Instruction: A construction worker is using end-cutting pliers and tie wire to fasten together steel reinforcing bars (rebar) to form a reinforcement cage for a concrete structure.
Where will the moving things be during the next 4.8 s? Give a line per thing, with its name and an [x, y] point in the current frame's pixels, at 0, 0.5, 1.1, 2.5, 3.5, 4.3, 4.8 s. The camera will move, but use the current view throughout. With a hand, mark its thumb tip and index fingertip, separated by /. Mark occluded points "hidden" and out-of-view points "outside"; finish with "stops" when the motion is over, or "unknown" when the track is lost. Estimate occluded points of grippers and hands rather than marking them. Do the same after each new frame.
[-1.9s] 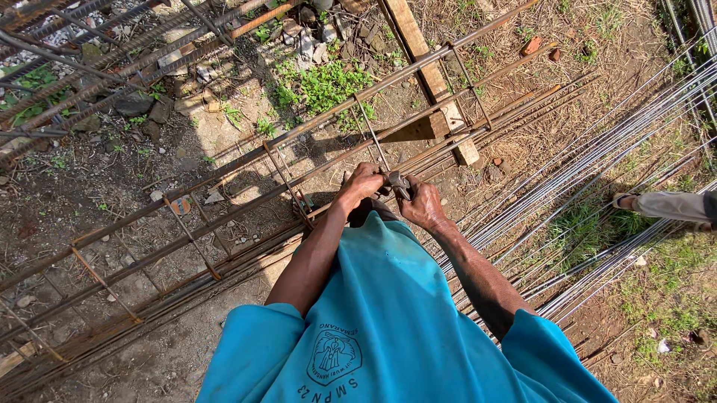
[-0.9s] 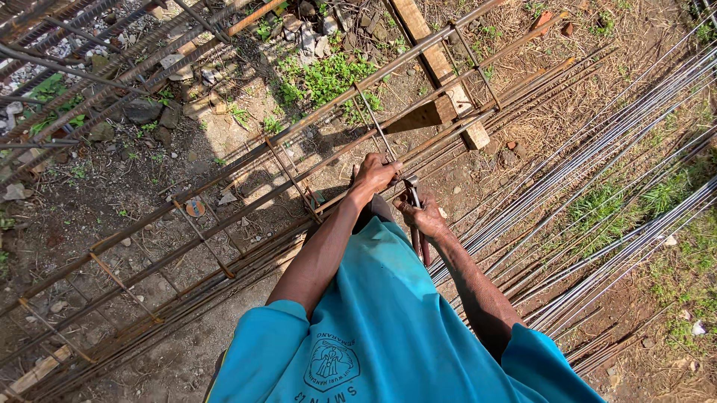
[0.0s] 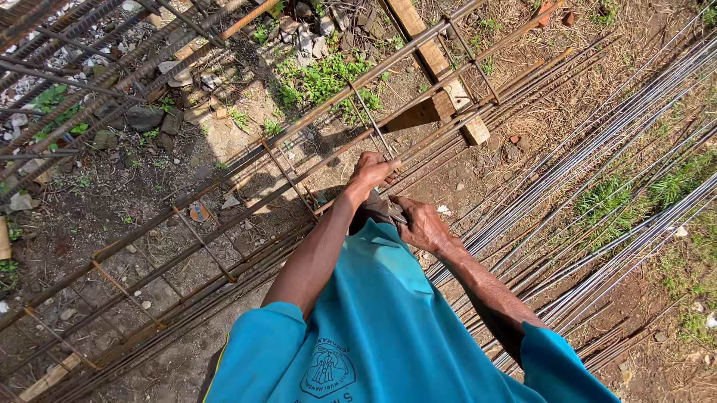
red-handled end-cutting pliers: [401, 219] [437, 212] [420, 215] [431, 219] [435, 216] [425, 211] [418, 206]
left hand: [392, 162]/[383, 174] [401, 196]/[388, 180] [394, 198]/[395, 191] [413, 196]/[409, 199] [403, 170]/[397, 174] [436, 201]/[415, 195] [433, 187]/[435, 204]
right hand: [389, 217]/[400, 209] [419, 209]/[417, 202] [422, 221]/[411, 206] [434, 231]/[423, 223] [434, 238]/[426, 233] [419, 249]/[420, 240] [427, 248]/[436, 232]

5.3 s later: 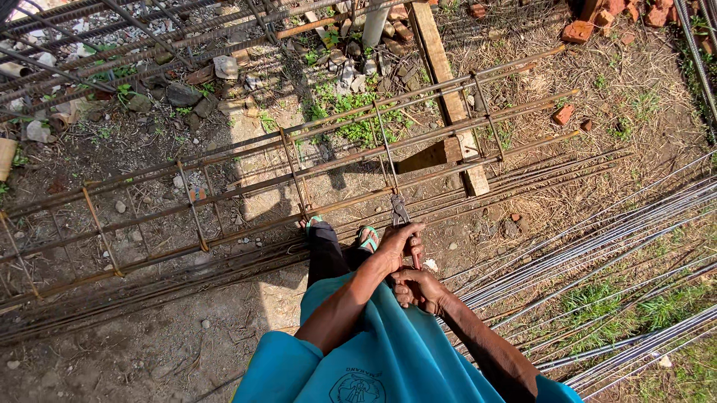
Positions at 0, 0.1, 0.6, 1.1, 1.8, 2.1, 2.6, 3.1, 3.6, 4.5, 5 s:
red-handled end-cutting pliers: [407, 234] [407, 237] [438, 237] [466, 253] [546, 254] [499, 254] [434, 266] [419, 274] [375, 243] [342, 238] [338, 240]
thin tie wire: hidden hidden hidden [470, 230] [381, 248] [400, 251] [398, 244] [371, 252] hidden hidden hidden
left hand: [427, 230]/[421, 242] [427, 232]/[420, 242] [437, 216]/[430, 221] [469, 239]/[475, 237] [375, 243]/[383, 236] [401, 251]/[404, 247] [404, 240]/[407, 239] [365, 243]/[366, 245] [306, 239]/[304, 227] [307, 211]/[306, 200] [298, 205]/[301, 207]
right hand: [394, 282]/[396, 288] [394, 282]/[397, 288] [421, 277]/[428, 285] [447, 270]/[448, 265] [530, 243]/[526, 244] [478, 248]/[474, 248] [429, 271]/[427, 270] [410, 283]/[406, 286] [366, 249]/[364, 245] [322, 231]/[320, 226] [316, 226]/[315, 223]

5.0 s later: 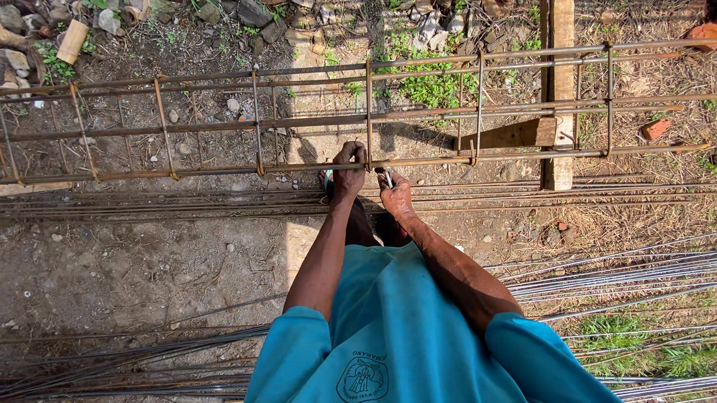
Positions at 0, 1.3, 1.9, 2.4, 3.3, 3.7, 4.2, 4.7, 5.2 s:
red-handled end-cutting pliers: [392, 194] [392, 198] [400, 192] [408, 201] [394, 206] stops
left hand: [363, 145]/[367, 148] [369, 180]/[370, 174] [376, 185]/[374, 172] [374, 176]/[370, 170] [375, 178]/[365, 183] [387, 173]/[365, 174] [388, 170]/[375, 158] [389, 169]/[389, 150] [373, 173]/[394, 150]
right hand: [374, 174]/[373, 170] [374, 177]/[378, 172] [373, 176]/[374, 172] [389, 183]/[385, 184] [382, 192]/[382, 197] [381, 193]/[379, 195] [382, 190]/[380, 194] [383, 192]/[381, 197] [377, 189]/[374, 193]

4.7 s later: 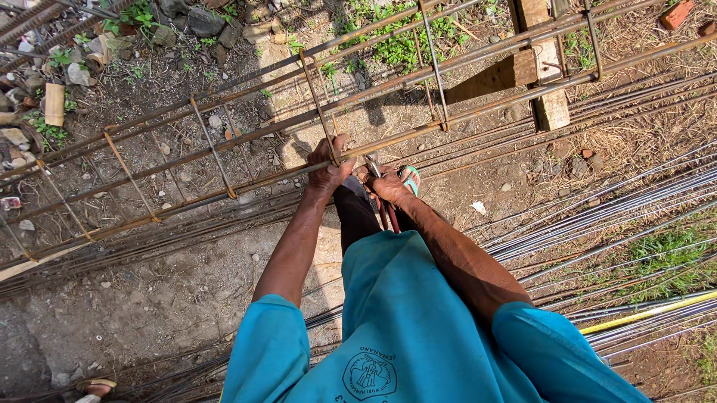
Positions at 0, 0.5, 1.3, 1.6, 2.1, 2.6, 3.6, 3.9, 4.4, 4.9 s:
red-handled end-cutting pliers: [382, 193] [378, 192] [378, 194] [380, 191] [382, 192] [381, 189] [382, 192] [378, 194] [361, 203] [380, 193]
left hand: [358, 158]/[351, 139] [343, 166]/[357, 137] [358, 135]/[361, 128] [351, 144]/[360, 128] [350, 140]/[354, 133] [335, 143]/[334, 142] [341, 166]/[329, 150] [342, 168]/[331, 152] [333, 174]/[333, 156] [336, 183]/[335, 161]
right hand: [360, 182]/[359, 187] [353, 181]/[352, 185] [353, 183]/[354, 187] [360, 174]/[355, 178] [364, 170]/[355, 174] [348, 174]/[352, 173] [349, 180]/[351, 180] [346, 181]/[349, 174] [344, 189]/[347, 186] [360, 184]/[352, 171]

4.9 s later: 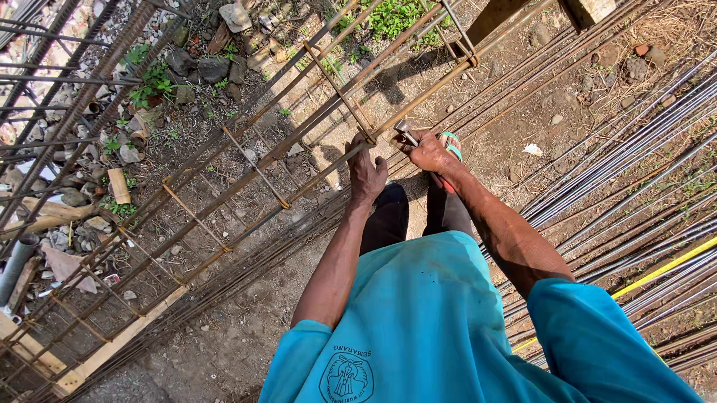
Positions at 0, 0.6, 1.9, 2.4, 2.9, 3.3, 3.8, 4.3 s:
red-handled end-cutting pliers: [426, 158] [411, 174] [403, 176] [388, 183] [397, 167] [396, 181] [425, 180] [397, 187]
left hand: [379, 163]/[371, 141] [373, 165]/[374, 149] [368, 148]/[373, 141] [365, 150]/[372, 143] [365, 149]/[373, 138] [366, 148]/[374, 141] [379, 167]/[371, 160] [373, 166]/[370, 160]
right hand: [403, 155]/[391, 146] [387, 158]/[388, 161] [387, 157]/[388, 156] [366, 158]/[371, 163] [393, 133]/[395, 140] [378, 175]/[370, 155] [406, 177]/[404, 177] [389, 183]/[384, 181]

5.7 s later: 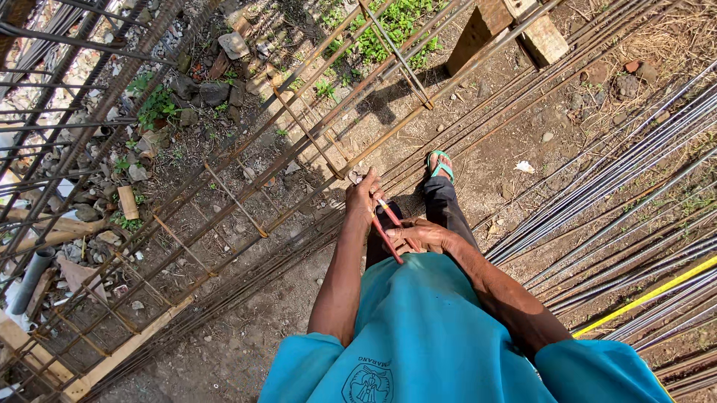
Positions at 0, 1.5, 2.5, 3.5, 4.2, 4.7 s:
red-handled end-cutting pliers: [375, 215] [389, 212] [420, 199] [446, 171] [501, 154] [507, 176]
thin tie wire: [343, 177] [343, 177] hidden [399, 157] [441, 168] [450, 164]
left hand: [373, 174]/[379, 187] [383, 174]/[388, 191] [377, 178]/[415, 172] [400, 159]/[405, 153] [419, 168]/[426, 162] [437, 161]/[442, 156]
right hand: [389, 241]/[393, 233] [391, 250]/[404, 242] [427, 226]/[431, 208] [455, 196]/[449, 170] [480, 157]/[483, 167] [471, 182]/[478, 190]

